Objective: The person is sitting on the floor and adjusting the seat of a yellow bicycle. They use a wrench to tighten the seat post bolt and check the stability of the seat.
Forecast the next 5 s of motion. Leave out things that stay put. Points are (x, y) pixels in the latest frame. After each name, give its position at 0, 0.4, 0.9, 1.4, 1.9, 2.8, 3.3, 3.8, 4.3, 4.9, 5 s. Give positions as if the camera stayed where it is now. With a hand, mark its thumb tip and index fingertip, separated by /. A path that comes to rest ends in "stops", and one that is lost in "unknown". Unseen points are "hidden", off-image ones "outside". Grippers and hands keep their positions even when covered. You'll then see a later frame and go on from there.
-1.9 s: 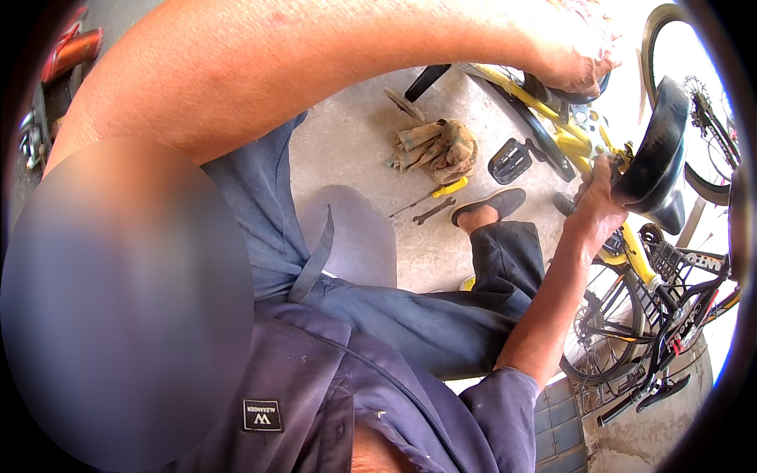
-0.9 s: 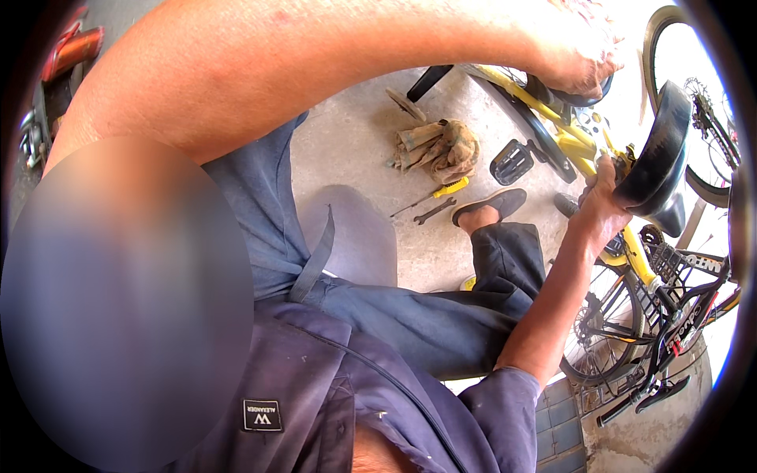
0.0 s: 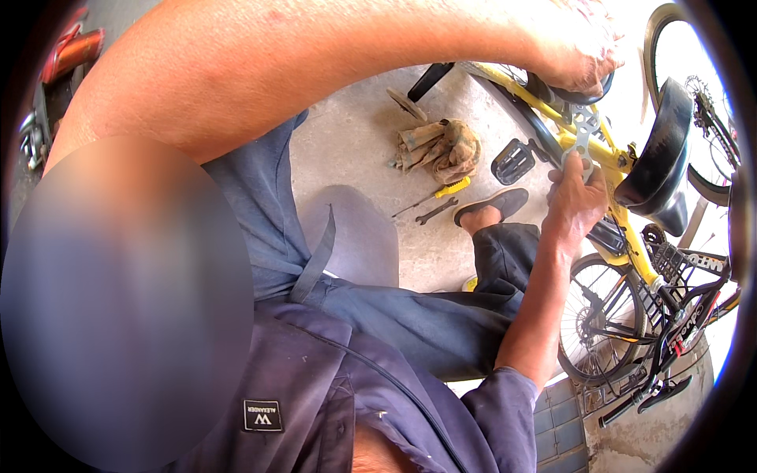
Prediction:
right hand: (577, 152)/(573, 156) (588, 153)/(585, 155) (593, 157)/(588, 159) (602, 153)/(596, 159) (602, 153)/(598, 160) (583, 158)/(577, 164) (576, 149)/(572, 157) (593, 150)/(586, 156) (602, 156)/(595, 164) (603, 160)/(589, 162) (602, 159)/(588, 161)

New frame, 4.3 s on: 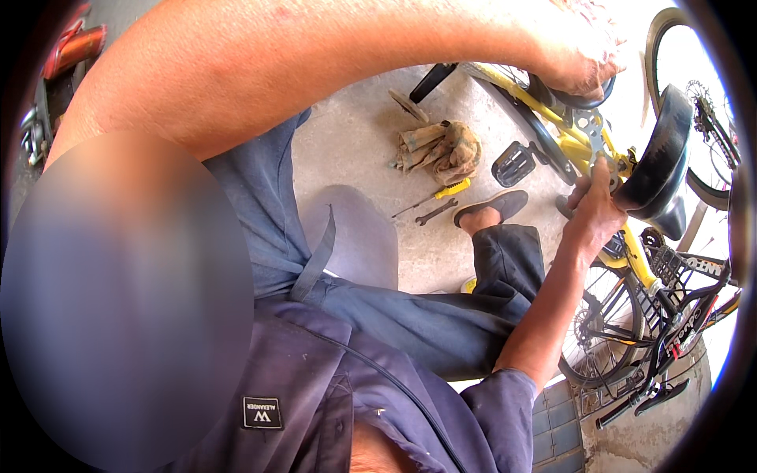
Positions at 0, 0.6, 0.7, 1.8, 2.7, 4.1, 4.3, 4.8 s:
flat silver multi-hole wrench: (596, 143) (594, 143) (593, 142) (586, 144) (592, 144) (581, 143) stops
right hand: (601, 159)/(595, 167) (602, 163)/(589, 165) (602, 162)/(588, 164) (589, 158)/(580, 159) (596, 160)/(590, 166) (580, 159)/(569, 164) (586, 161)/(576, 166) (586, 161)/(574, 164)

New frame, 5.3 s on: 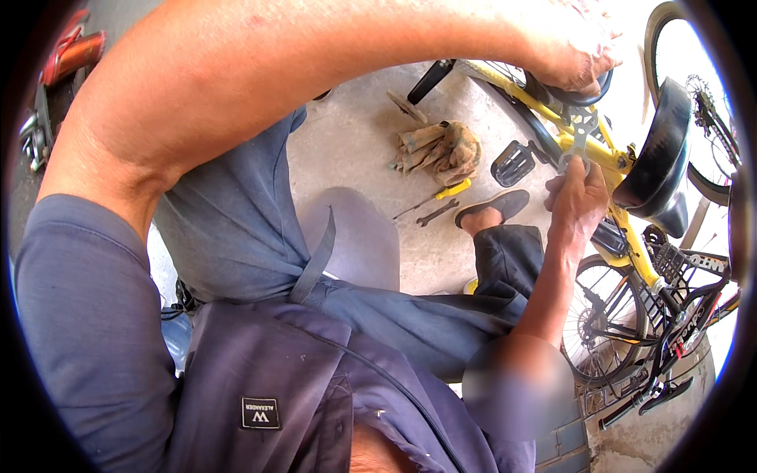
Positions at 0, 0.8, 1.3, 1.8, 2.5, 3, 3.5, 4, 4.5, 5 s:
flat silver multi-hole wrench: (580, 141) (590, 141) stops
right hand: (577, 155)/(564, 160) (598, 160)/(586, 165) (606, 160)/(592, 166) (606, 159)/(597, 165) (611, 159)/(603, 161) (612, 158)/(606, 163) (603, 155)/(597, 168) (604, 156)/(598, 167) (595, 157)/(589, 168) (600, 155)/(591, 172)

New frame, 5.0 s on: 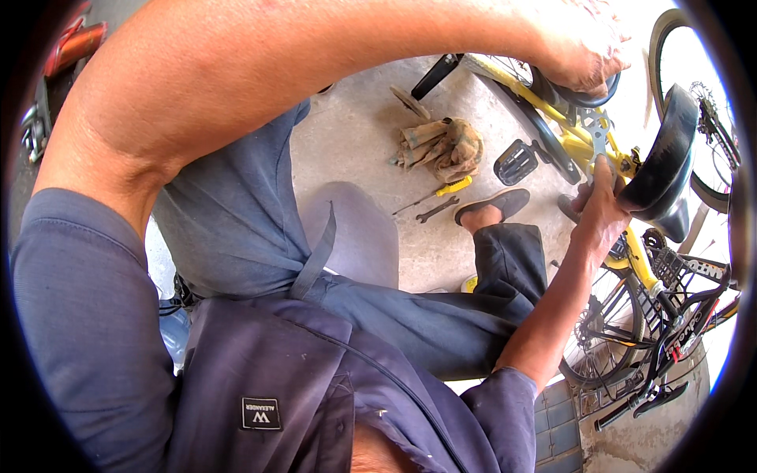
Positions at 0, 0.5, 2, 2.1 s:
right hand: (603, 156)/(593, 172) (603, 153)/(592, 170) (607, 157)/(615, 160) (608, 157)/(617, 159)

